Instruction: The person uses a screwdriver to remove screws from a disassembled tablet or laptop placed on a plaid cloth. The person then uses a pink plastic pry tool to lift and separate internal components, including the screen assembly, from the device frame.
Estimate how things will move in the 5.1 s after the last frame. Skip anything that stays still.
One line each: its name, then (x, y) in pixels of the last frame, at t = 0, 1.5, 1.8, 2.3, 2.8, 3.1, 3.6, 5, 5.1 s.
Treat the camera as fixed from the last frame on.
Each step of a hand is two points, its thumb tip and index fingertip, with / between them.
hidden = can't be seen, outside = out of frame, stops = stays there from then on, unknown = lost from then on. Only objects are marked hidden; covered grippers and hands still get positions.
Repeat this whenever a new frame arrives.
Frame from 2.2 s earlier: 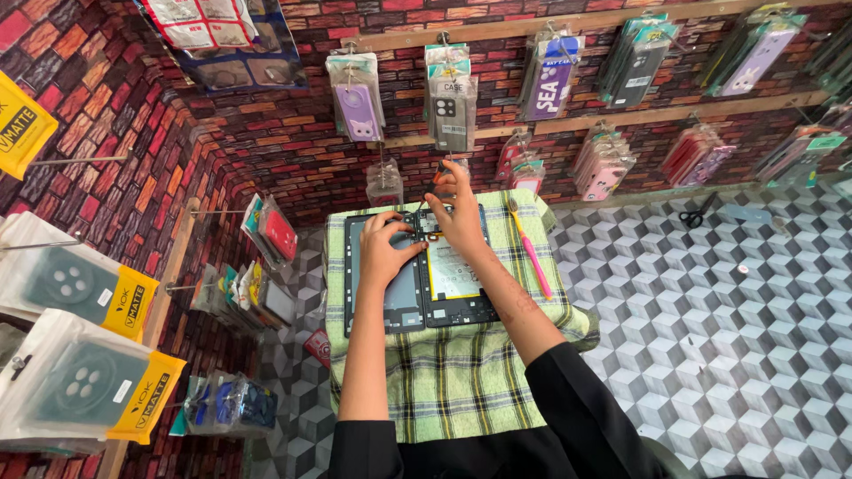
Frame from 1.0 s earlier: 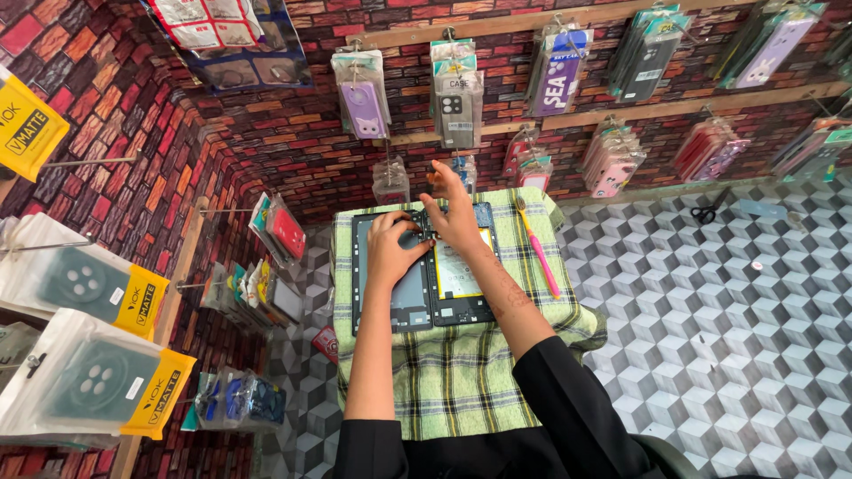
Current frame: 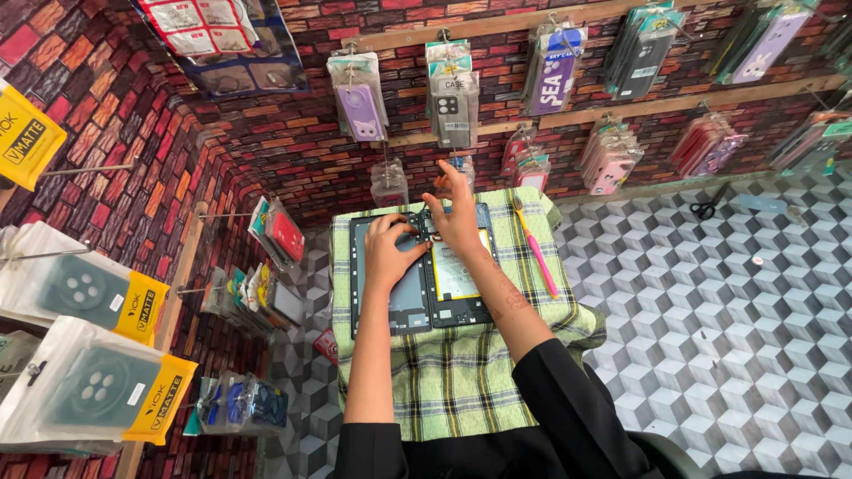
left hand: (430, 247)/(414, 237) (428, 245)/(413, 234) (429, 245)/(413, 235) (429, 245)/(414, 236) (404, 230)/(406, 221) (402, 233)/(404, 221) (403, 229)/(394, 224) (420, 244)/(406, 220) (420, 250)/(409, 220)
right hand: (428, 198)/(442, 164) (426, 203)/(426, 172) (425, 199)/(432, 168) (430, 200)/(437, 166) (426, 200)/(435, 169) (431, 197)/(437, 165) (433, 199)/(446, 163) (430, 199)/(437, 165) (431, 198)/(437, 166)

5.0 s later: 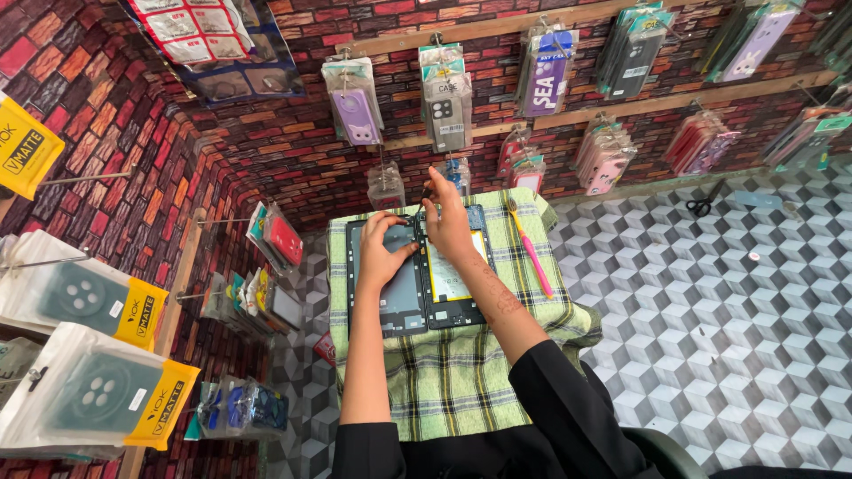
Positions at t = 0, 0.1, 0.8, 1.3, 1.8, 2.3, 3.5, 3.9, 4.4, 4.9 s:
left hand: (416, 247)/(403, 224) (417, 253)/(405, 224) (411, 240)/(399, 232) (407, 234)/(401, 234) (398, 229)/(394, 230) stops

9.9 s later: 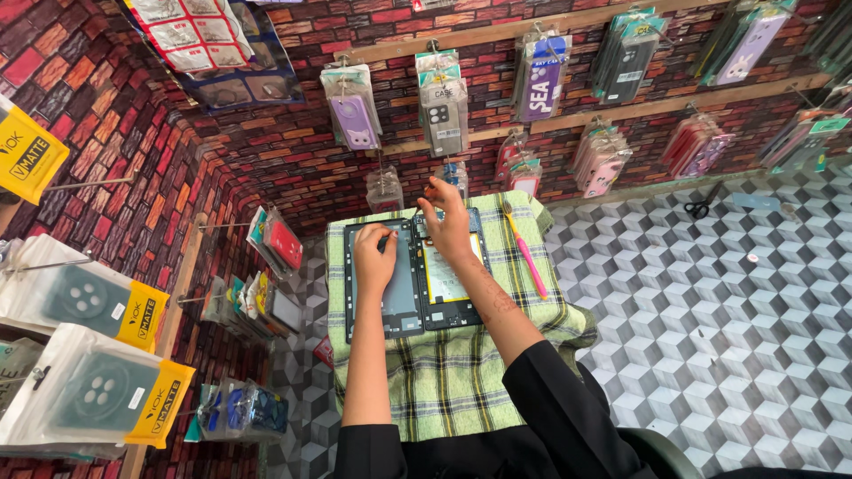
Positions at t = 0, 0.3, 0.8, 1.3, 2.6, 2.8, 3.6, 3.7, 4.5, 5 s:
orange-handled screwdriver: (425, 200) (423, 200) (427, 199) (445, 184) stops
left hand: (394, 233)/(392, 235) (394, 233)/(391, 235) (407, 237)/(405, 215) (404, 214)/(402, 204) (413, 218)/(417, 216) (416, 217)/(419, 215) (413, 214)/(412, 208) stops
right hand: (421, 201)/(433, 178) (425, 201)/(436, 179) (424, 204)/(436, 178) (440, 197)/(459, 172) stops

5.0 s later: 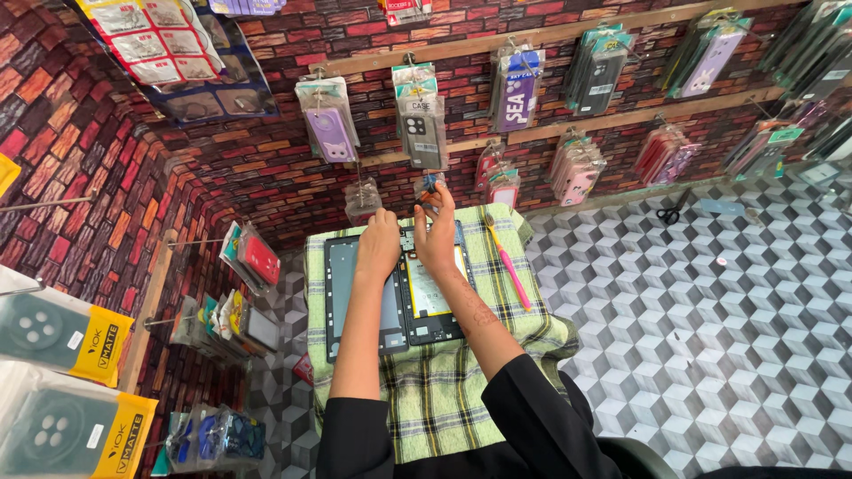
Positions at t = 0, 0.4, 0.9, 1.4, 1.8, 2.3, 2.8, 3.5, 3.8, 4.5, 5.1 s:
orange-handled screwdriver: (425, 193) (420, 196) (418, 196) (415, 197) (408, 206) (396, 211) (398, 209) (400, 208) (416, 195) (425, 194) (427, 193)
left hand: (394, 228)/(391, 223) (380, 232)/(383, 221) (381, 231)/(381, 220) (379, 232)/(379, 220) (378, 232)/(381, 224) (381, 239)/(387, 226) (384, 238)/(390, 227) stops
right hand: (418, 208)/(439, 183) (413, 211)/(430, 185) (412, 212)/(426, 187) (411, 212)/(424, 188) (402, 215)/(414, 189) (393, 220)/(394, 191) (396, 217)/(398, 186) (397, 217)/(401, 186) (412, 207)/(432, 177) (417, 206)/(442, 179) (419, 205)/(445, 177)

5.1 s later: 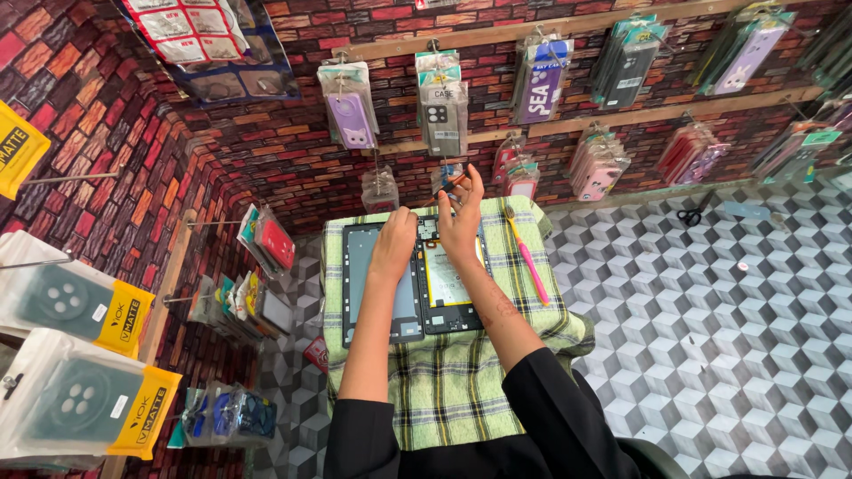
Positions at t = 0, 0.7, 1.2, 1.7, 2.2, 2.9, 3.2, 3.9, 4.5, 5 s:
orange-handled screwdriver: (451, 182) (451, 184) (454, 183) (455, 183) (456, 185) (455, 184) (455, 184) (455, 187) (463, 192) (465, 193)
left hand: (410, 228)/(414, 224) (404, 219)/(404, 217) (402, 235)/(413, 226) (398, 239)/(408, 232) (400, 236)/(401, 227) (405, 304)/(401, 299) (404, 293)/(401, 290) (406, 231)/(402, 232) (403, 238)/(398, 236) (407, 286)/(396, 262)

